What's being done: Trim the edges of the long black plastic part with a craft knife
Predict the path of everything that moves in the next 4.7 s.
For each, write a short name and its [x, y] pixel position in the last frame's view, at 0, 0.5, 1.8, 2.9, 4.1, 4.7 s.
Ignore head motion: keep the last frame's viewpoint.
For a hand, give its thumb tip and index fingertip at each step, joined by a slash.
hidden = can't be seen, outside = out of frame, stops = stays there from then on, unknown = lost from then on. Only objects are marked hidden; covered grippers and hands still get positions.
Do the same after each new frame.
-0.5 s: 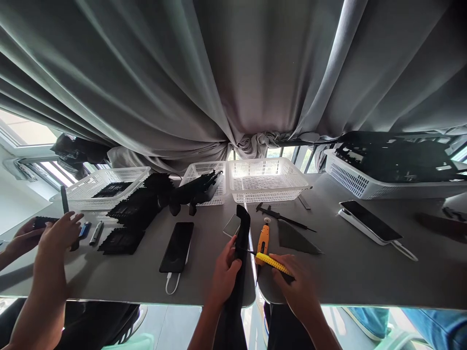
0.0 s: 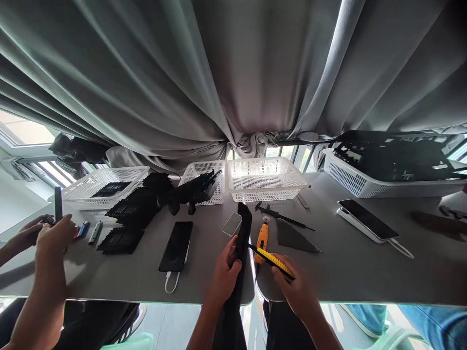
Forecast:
left hand: [243, 260]/[239, 235] [243, 261]/[239, 236] [242, 256]/[242, 239] [236, 249]/[234, 237] stops

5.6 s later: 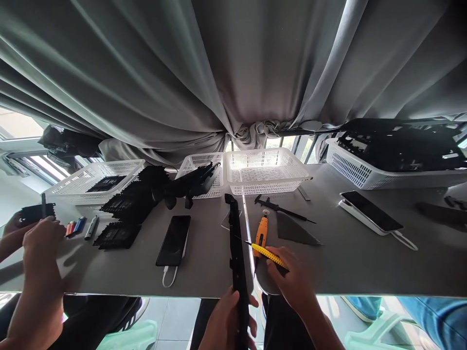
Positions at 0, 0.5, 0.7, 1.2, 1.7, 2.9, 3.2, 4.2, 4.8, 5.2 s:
long black plastic part: [237, 259] [235, 250] [238, 240] [245, 219] [258, 218] [249, 216] stops
yellow craft knife: [268, 255] [274, 254] [272, 256] [284, 252] [286, 248] [279, 255] [279, 253] [278, 258] [275, 258] [273, 258]
left hand: [240, 284]/[250, 293] [241, 291]/[237, 321] unknown
right hand: [269, 259]/[265, 250] [277, 260]/[272, 251] [276, 262]/[271, 253] [286, 259]/[282, 248] [285, 256]/[284, 244] [282, 261]/[278, 251] [283, 261]/[279, 251] [281, 264]/[276, 256] [279, 265]/[275, 255] [277, 266]/[273, 255]

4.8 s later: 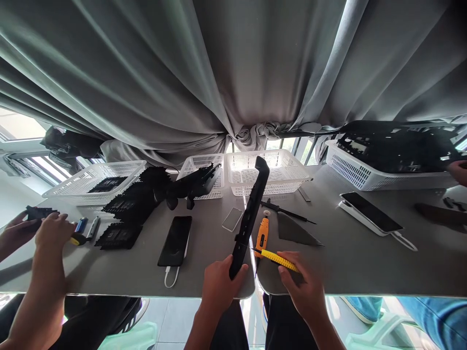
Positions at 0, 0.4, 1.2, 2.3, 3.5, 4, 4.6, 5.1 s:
long black plastic part: [249, 218] [249, 217] [249, 217] [226, 222] stops
yellow craft knife: [276, 259] [274, 258] [274, 254] [263, 261] [264, 258] stops
right hand: [280, 266]/[276, 256] [278, 266]/[274, 256] [278, 263]/[274, 253] [268, 271]/[259, 255] [269, 267]/[261, 255] [268, 269]/[259, 254] [270, 269]/[261, 254] [271, 267]/[263, 254]

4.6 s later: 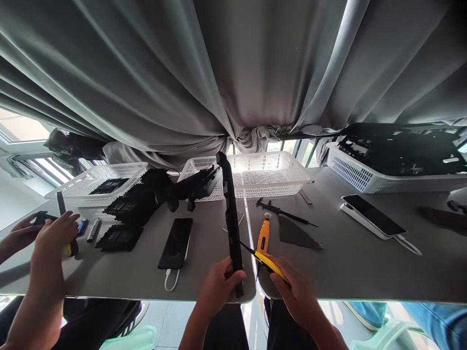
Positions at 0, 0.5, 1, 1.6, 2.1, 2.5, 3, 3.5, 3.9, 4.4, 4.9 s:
long black plastic part: [232, 222] [230, 224] [241, 227] [243, 225] [242, 225] [240, 223] stops
yellow craft knife: [267, 262] [268, 261] [269, 257] [269, 251] [269, 260] [267, 264] [267, 266] [266, 266] [267, 267] stops
left hand: [245, 271]/[244, 273] [241, 264]/[241, 270] [233, 261]/[243, 264] [236, 266]/[232, 245] [232, 259]/[227, 241] [230, 258]/[226, 240] [230, 259]/[237, 254] [234, 265]/[235, 256] [234, 266]/[236, 254] [235, 267]/[236, 254] [235, 268]/[235, 248]
right hand: [272, 272]/[262, 257] [273, 270]/[264, 257] [274, 265]/[269, 253] [275, 262]/[271, 249] [274, 264]/[268, 255] [273, 268]/[266, 259] [271, 271]/[264, 262] [272, 271]/[264, 263] [272, 272]/[265, 265] stops

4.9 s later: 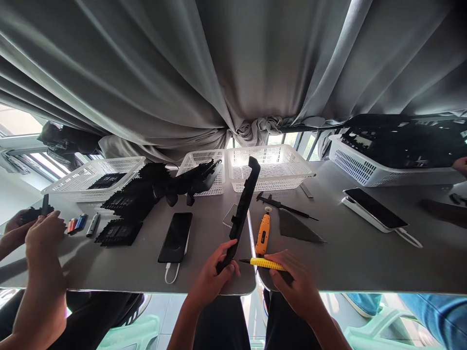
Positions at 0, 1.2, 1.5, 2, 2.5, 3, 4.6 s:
long black plastic part: [240, 216] [244, 211] [246, 206] [238, 201] [236, 203] stops
left hand: [235, 262]/[235, 242] [234, 248]/[235, 238] [240, 242]/[242, 240] [242, 237]/[243, 237] [242, 239]/[240, 238] [243, 244]/[238, 235] [247, 253]/[236, 233]
right hand: [271, 267]/[263, 260] [266, 269]/[260, 257] [268, 265]/[262, 253] [271, 264]/[266, 251] [271, 265]/[265, 253] [271, 268]/[264, 255] [274, 264]/[269, 255]

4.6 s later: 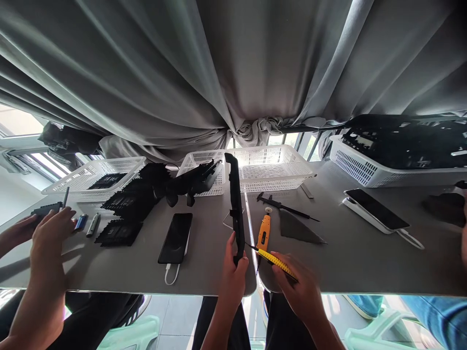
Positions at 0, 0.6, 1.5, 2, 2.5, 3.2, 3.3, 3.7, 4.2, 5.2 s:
long black plastic part: [236, 206] [235, 206] [235, 206] [235, 206] [235, 206] [238, 206] [239, 207] [241, 208] [249, 210] [239, 219]
left hand: [247, 253]/[236, 234] [244, 254]/[231, 233] [244, 253]/[232, 233] [244, 254]/[233, 233] [240, 244]/[232, 234] [241, 245]/[236, 237] [241, 246]/[236, 237] [237, 242]/[236, 236] [239, 246]/[240, 239] [242, 245]/[244, 243]

